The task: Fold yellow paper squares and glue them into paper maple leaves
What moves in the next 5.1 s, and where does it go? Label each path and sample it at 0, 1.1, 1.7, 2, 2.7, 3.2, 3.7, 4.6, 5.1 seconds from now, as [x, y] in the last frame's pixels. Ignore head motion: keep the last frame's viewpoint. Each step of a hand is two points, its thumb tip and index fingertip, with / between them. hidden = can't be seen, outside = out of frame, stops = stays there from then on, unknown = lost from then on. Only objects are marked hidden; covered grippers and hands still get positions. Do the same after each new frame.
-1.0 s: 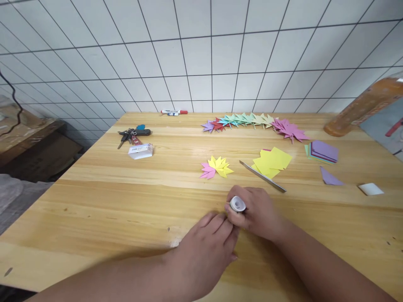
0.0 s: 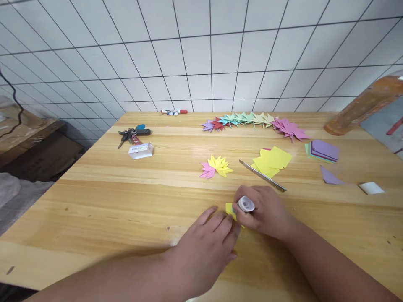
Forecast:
green and white glue stick: [243, 206] [309, 152] [327, 162] stops
small yellow paper stem piece: [231, 211] [231, 217] [212, 187] [217, 186] [224, 195] [223, 206] [223, 218] [221, 208] [223, 208]
left hand: [239, 255]/[241, 223] [228, 216]/[229, 217] [211, 183]/[213, 187] [217, 186]/[219, 190] [219, 193]/[218, 194] [223, 200]/[223, 200] [229, 208]/[225, 206] [227, 205]/[224, 193] [224, 204]/[224, 187]
right hand: [235, 205]/[240, 205] [299, 156]/[305, 151] [272, 176]/[269, 175] [222, 201]/[216, 197] [224, 195]/[223, 197] [218, 209]/[230, 210] [214, 219]/[225, 216] [219, 216]/[224, 216] [220, 219]/[224, 214]

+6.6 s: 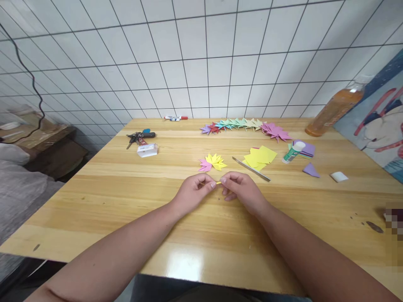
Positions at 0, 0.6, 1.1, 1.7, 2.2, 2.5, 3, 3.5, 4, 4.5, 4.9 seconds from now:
small yellow paper stem piece: [219, 183] [222, 180] [218, 180] [217, 179] [217, 180] [214, 176] [217, 180] [231, 179] [243, 178] [245, 185] [243, 183]
yellow paper maple leaf: [215, 161] [215, 161] [215, 161] [215, 161] [215, 161] [215, 161] [215, 161] [215, 161] [219, 170] [220, 182] [210, 170]
pink paper maple leaf: [205, 166] [205, 166] [205, 166] [205, 166] [205, 166] [205, 166] [205, 166] [208, 166] [213, 180] [214, 191] [208, 184]
left hand: [216, 184]/[214, 188] [218, 184]/[218, 187] [220, 187]/[213, 190] [218, 185]/[215, 188] [221, 188]/[214, 191] [218, 184]/[213, 188] [220, 188]/[213, 192] [203, 176]/[209, 163] [211, 189]/[214, 184] [215, 196]/[218, 189] [211, 189]/[209, 182]
right hand: [221, 178]/[222, 184] [216, 182]/[218, 181] [214, 183]/[217, 185] [218, 180]/[215, 179] [216, 183]/[217, 184] [219, 181]/[216, 175] [218, 184]/[218, 184] [241, 177]/[241, 178] [246, 181]/[248, 183] [267, 154]/[267, 160] [245, 188]/[245, 181]

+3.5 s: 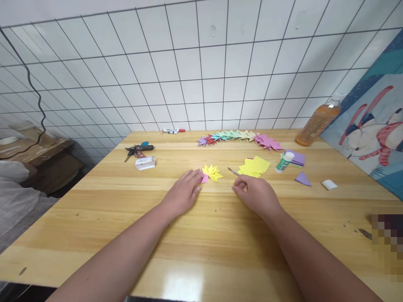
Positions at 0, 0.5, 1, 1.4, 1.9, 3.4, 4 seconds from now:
green and white glue stick: [285, 162] [285, 162] [285, 162] [285, 162] [285, 162] hidden [227, 201]
small yellow paper stem piece: [227, 190] [238, 188] [241, 196] [239, 194] [218, 192] [207, 197] [207, 201]
yellow paper maple leaf: [212, 173] [215, 181] [217, 193] [206, 182] stops
pink paper maple leaf: [204, 178] [209, 191] [210, 203] [205, 195] [193, 191] hidden hidden
left hand: [200, 187]/[205, 174] [208, 200]/[211, 196] [212, 208]/[215, 200] [208, 201]/[206, 193] [222, 207]/[219, 199] [210, 192]/[207, 195] [212, 192]/[209, 196]
right hand: [236, 187]/[237, 189] [242, 191]/[245, 194] [260, 165]/[260, 170] [241, 199]/[242, 191] [222, 194]/[221, 195] unknown

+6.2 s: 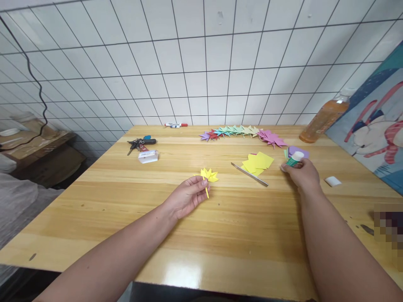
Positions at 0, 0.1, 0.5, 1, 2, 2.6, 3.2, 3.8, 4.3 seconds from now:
small yellow paper stem piece: [207, 190] [205, 190] [205, 187] [209, 185] [213, 184] [211, 187] [227, 181] [236, 184] [236, 184]
yellow paper maple leaf: [209, 175] [209, 175] [209, 175] [209, 175] [209, 175] [209, 175] [210, 175] [219, 182] [219, 181]
pink paper maple leaf: hidden hidden hidden hidden hidden hidden [205, 189] [216, 197] [217, 196]
left hand: [208, 183]/[206, 181] [207, 182]/[204, 181] [208, 180]/[204, 181] [214, 183]/[209, 182] [212, 184]/[212, 181] [212, 183]/[213, 185] [201, 183]/[207, 175] [214, 202]/[220, 189] [217, 205]/[220, 188]

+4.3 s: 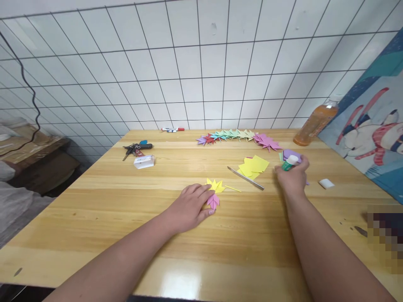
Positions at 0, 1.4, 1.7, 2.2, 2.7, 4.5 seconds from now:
green and white glue stick: [288, 164] [229, 187] [225, 187] [235, 186] [225, 186] hidden
pink paper maple leaf: [213, 201] [219, 208] [219, 208] [219, 208] [220, 209] [206, 198]
left hand: [213, 211]/[216, 193] [221, 224]/[222, 198] [222, 221]/[223, 199] [219, 219]/[222, 202] [222, 224]/[222, 207] [218, 202]/[215, 187]
right hand: [277, 167]/[294, 159] [222, 185]/[228, 189] [221, 185]/[226, 188] [229, 182]/[232, 186] [218, 185]/[222, 188] unknown

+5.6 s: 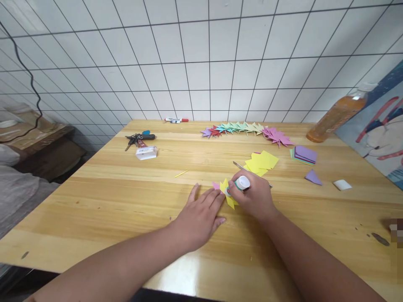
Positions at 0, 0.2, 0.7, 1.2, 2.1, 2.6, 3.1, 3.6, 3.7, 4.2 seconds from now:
green and white glue stick: [239, 185] [235, 185] [233, 181] [245, 175] [234, 183] [247, 176] [236, 186] [235, 181] [235, 180] [233, 184]
yellow paper maple leaf: [228, 194] [227, 194] [228, 196] [231, 194] [234, 203] [233, 195] [232, 205] stops
left hand: [224, 218]/[227, 196] [224, 218]/[228, 197] [225, 218]/[228, 200] [224, 217]/[228, 200] [225, 220]/[230, 202] [223, 220]/[229, 201] [225, 220]/[228, 207] stops
right hand: [231, 182]/[233, 185] [227, 184]/[231, 187] [226, 181]/[231, 184] [239, 172]/[242, 175] [225, 182]/[230, 184] [241, 172]/[243, 174] [227, 186]/[229, 186] [224, 182]/[229, 181] [226, 181]/[230, 179] [224, 185]/[227, 187]

